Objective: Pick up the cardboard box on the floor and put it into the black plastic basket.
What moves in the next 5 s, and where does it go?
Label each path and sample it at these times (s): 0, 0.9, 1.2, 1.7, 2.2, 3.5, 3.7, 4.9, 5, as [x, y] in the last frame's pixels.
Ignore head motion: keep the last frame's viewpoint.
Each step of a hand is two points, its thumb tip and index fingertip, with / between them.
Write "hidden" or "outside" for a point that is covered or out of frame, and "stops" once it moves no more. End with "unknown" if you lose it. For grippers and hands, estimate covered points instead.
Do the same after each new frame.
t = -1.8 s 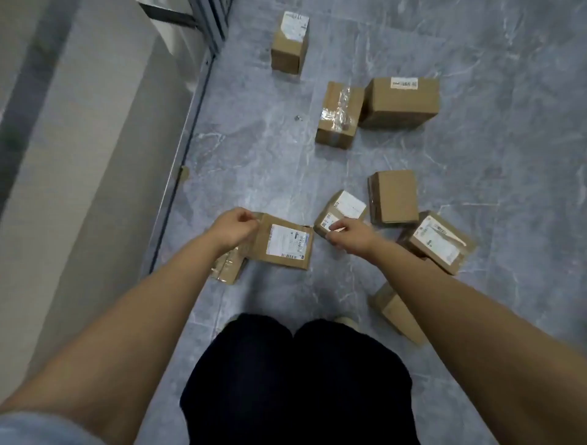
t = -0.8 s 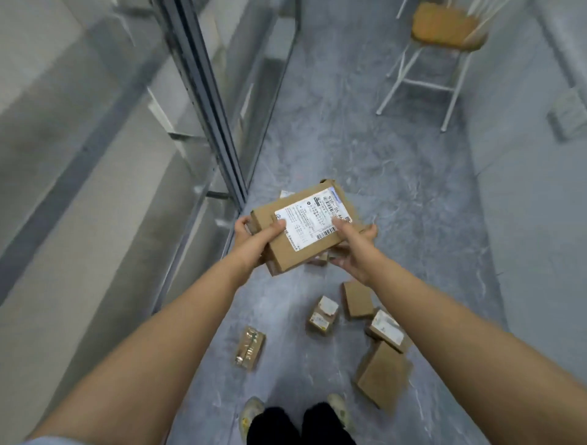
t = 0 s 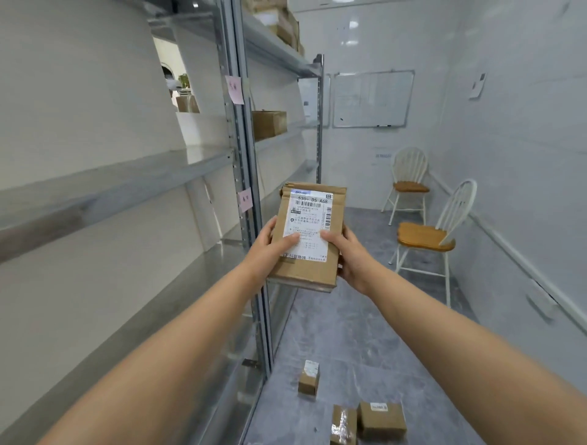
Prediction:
flat cardboard box with large white shipping label: [309, 236] [170, 212] [36, 260] hidden hidden hidden hidden hidden hidden
left hand: [302, 237]/[288, 219] [141, 199]/[120, 207] outside unknown
right hand: [318, 232]/[322, 219] [192, 193]/[171, 199] [78, 221]/[44, 236] unknown

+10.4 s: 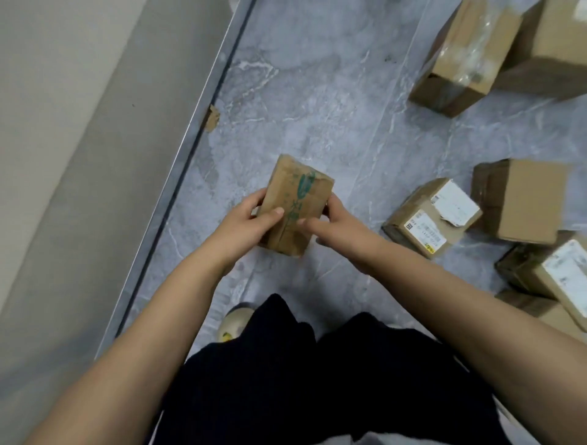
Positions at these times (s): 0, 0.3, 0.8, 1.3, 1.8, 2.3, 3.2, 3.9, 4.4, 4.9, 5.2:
small taped cardboard box with Chinese print and teal logo: [295, 206] outside hidden hidden hidden hidden hidden hidden hidden hidden hidden

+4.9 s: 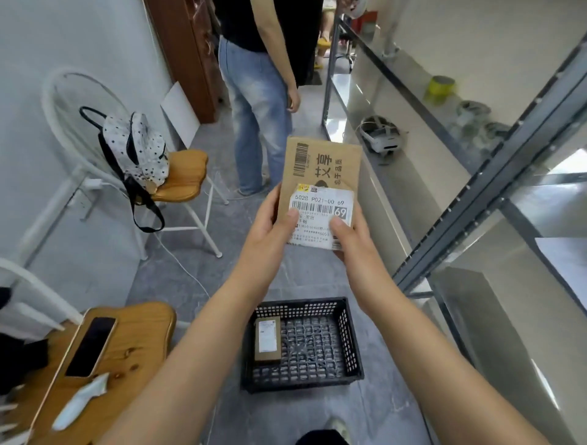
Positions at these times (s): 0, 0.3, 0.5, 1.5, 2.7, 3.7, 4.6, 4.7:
small taped cardboard box with Chinese print and teal logo: [319, 193] [314, 253] [308, 288] [290, 330] [321, 270] hidden hidden hidden
left hand: [296, 211]/[295, 186] [299, 259]/[295, 246] [300, 290]/[295, 279] [294, 341]/[281, 327] [342, 182]/[331, 164] outside unknown
right hand: [328, 216]/[337, 188] [318, 263]/[327, 248] [312, 295]/[315, 283] [297, 335]/[294, 328] [370, 183]/[374, 165] outside unknown

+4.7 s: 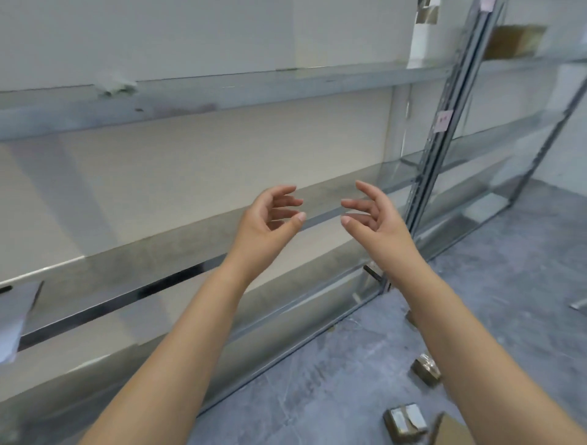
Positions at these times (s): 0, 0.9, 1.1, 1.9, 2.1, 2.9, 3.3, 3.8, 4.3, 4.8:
small cardboard box with torn white label: [405, 423] [405, 423] [405, 423] [405, 423] [405, 423] [411, 414] [494, 355] outside outside outside
left hand: [301, 214]/[296, 189] [470, 202]/[477, 186] [510, 222]/[518, 208] [492, 307]/[499, 301] [459, 350]/[466, 345] [420, 409]/[420, 398] [504, 349]/[499, 343] outside outside outside
right hand: [342, 217]/[355, 181] [507, 222]/[530, 209] [546, 247]/[569, 236] [509, 334]/[523, 331] [473, 371]/[484, 370] [417, 412]/[429, 421] [506, 362]/[513, 362] outside outside unknown

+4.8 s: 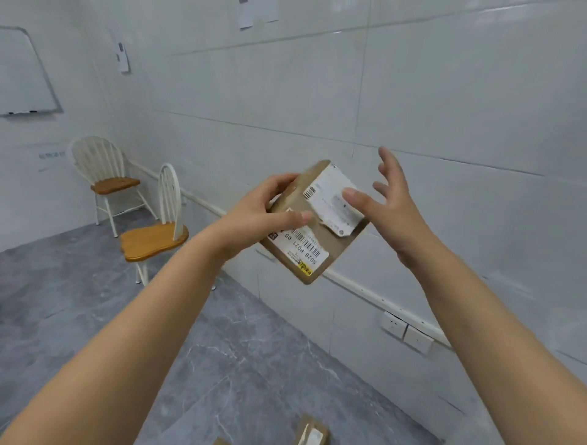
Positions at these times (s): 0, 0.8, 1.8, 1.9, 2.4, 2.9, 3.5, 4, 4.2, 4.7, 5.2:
small cardboard box with torn white label: [316, 220] [326, 193] outside hidden hidden hidden hidden hidden hidden hidden hidden
left hand: [312, 219]/[306, 178] [333, 188]/[282, 164] outside unknown
right hand: [340, 192]/[372, 148] [354, 197]/[364, 188] unknown

